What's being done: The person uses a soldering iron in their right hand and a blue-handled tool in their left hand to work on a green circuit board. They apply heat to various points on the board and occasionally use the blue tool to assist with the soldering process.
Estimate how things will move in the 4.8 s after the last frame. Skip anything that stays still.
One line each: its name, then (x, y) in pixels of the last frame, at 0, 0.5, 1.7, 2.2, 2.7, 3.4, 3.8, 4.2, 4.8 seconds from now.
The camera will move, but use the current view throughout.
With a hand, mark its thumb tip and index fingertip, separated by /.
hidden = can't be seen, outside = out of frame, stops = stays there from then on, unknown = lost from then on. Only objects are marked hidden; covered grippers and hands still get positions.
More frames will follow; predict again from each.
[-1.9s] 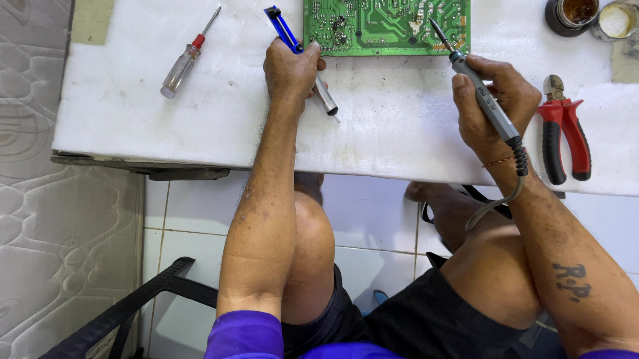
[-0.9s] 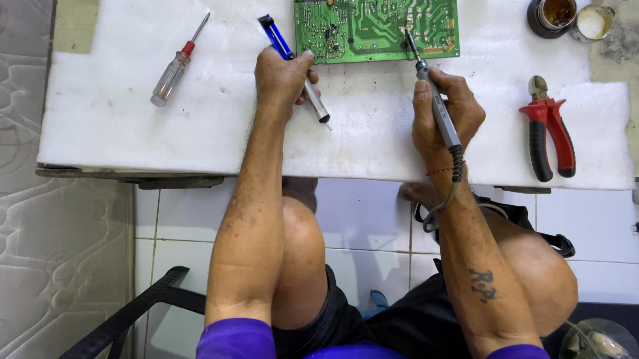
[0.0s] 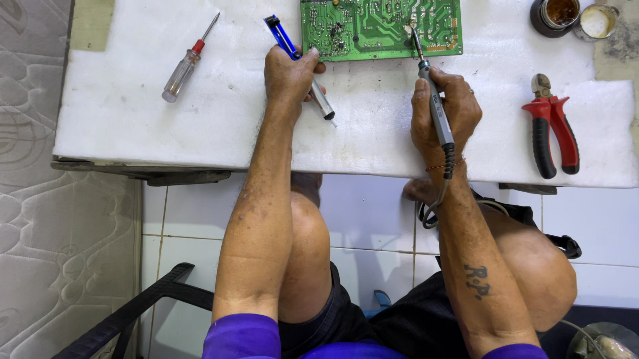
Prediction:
grey soldering iron: (432, 96) (434, 95) (433, 99) (614, 73) (547, 113) (472, 158) (470, 123) (440, 93) (433, 99)
right hand: (424, 83)/(431, 74) (425, 82)/(432, 73) (424, 82)/(430, 81) (548, 39)/(537, 65) unknown

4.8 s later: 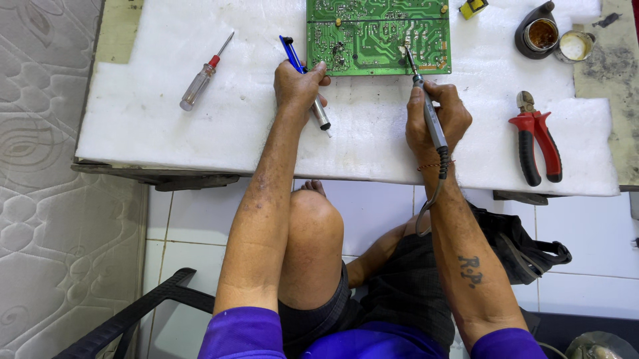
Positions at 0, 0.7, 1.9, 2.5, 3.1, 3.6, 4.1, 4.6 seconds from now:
grey soldering iron: (427, 108) (425, 106) (423, 109) (424, 110) (425, 107) (425, 108) (427, 108) (446, 101)
right hand: (418, 89)/(425, 88) (417, 87)/(423, 87) (415, 91)/(422, 92) (415, 91)/(422, 91) (418, 89)/(423, 91) (417, 89)/(423, 91) (418, 87)/(425, 87) (435, 81)/(433, 85)

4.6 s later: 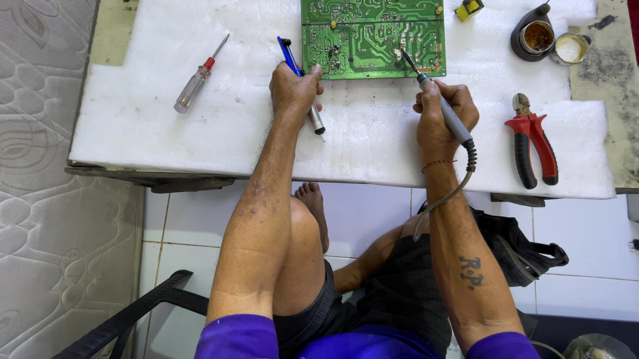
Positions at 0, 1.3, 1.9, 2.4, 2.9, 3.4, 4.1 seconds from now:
blue and silver desoldering pump: (301, 86) (294, 89) (332, 66) hidden hidden hidden hidden
left hand: (319, 67)/(304, 69) (312, 64)/(300, 76) (359, 38)/(359, 55) unknown

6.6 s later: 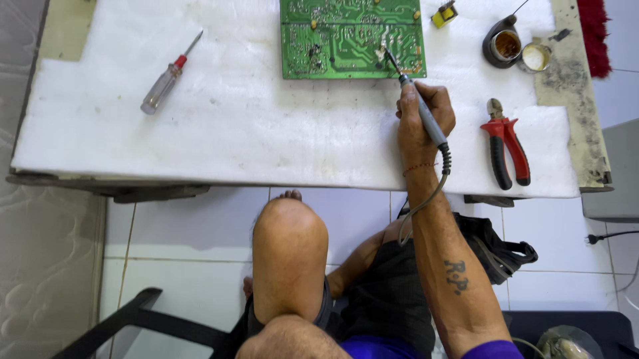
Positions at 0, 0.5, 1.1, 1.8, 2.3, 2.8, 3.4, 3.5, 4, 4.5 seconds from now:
blue and silver desoldering pump: hidden hidden (323, 66) (342, 18) (358, 25) (360, 29) (358, 28) (355, 27) (353, 25) (350, 18)

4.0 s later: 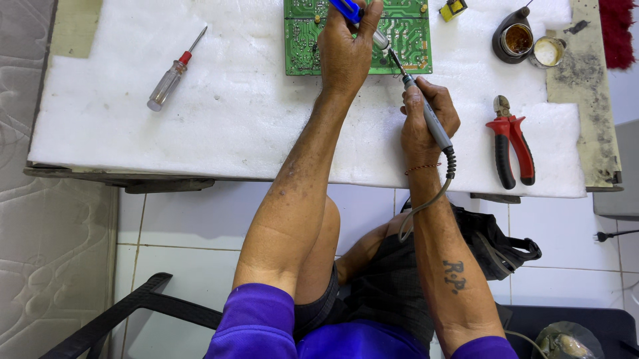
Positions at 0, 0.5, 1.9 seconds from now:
blue and silver desoldering pump: (360, 21) (357, 14) (342, 49)
left hand: (380, 6)/(368, 10) outside/(359, 0) outside/(352, 21)

